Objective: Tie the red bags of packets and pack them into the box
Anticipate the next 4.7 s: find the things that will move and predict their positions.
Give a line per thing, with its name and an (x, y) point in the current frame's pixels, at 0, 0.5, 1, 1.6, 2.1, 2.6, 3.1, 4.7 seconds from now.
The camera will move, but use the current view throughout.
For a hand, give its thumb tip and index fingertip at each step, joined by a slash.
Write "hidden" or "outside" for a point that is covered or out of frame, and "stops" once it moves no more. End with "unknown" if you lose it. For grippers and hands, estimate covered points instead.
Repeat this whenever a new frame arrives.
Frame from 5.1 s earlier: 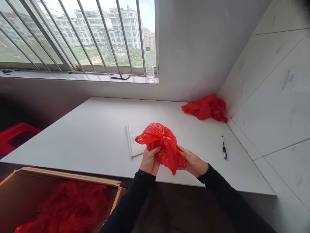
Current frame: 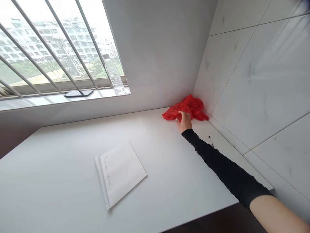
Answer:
red plastic bag of packets: (176, 113) (167, 130) (166, 142) (164, 139) (164, 141) (160, 142) (165, 143) outside
right hand: (177, 120)/(178, 112) (171, 124)/(169, 125) (179, 129)/(170, 129) (175, 134)/(171, 138) (174, 135)/(169, 134) (169, 146)/(168, 140) (172, 139)/(170, 138) unknown

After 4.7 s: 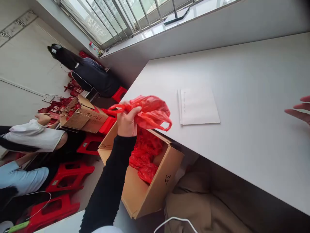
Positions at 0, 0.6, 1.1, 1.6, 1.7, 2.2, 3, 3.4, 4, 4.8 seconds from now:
red plastic bag of packets: hidden hidden outside (265, 82) (245, 97) (236, 106) (273, 88) (255, 72) (254, 75) (259, 78)

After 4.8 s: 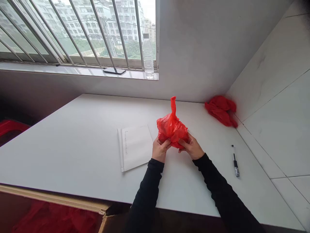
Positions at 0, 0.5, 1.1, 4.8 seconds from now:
red plastic bag of packets: (220, 113) (220, 113) (220, 113) (199, 120)
left hand: (172, 138)/(168, 133) (173, 139)/(170, 133) (170, 136)/(168, 132) (156, 144)/(157, 145)
right hand: (179, 138)/(177, 133) (179, 136)/(177, 137) (177, 139)/(175, 136) (203, 114)/(200, 114)

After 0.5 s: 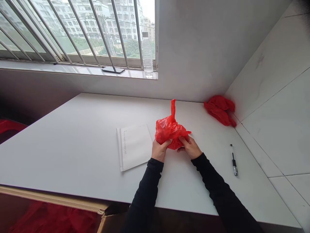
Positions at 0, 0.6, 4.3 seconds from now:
red plastic bag of packets: (219, 113) (219, 113) (198, 120)
left hand: (172, 139)/(169, 132) (169, 136)/(167, 131) (154, 143)/(156, 144)
right hand: (178, 135)/(176, 137) (176, 139)/(174, 136) (202, 113)/(199, 114)

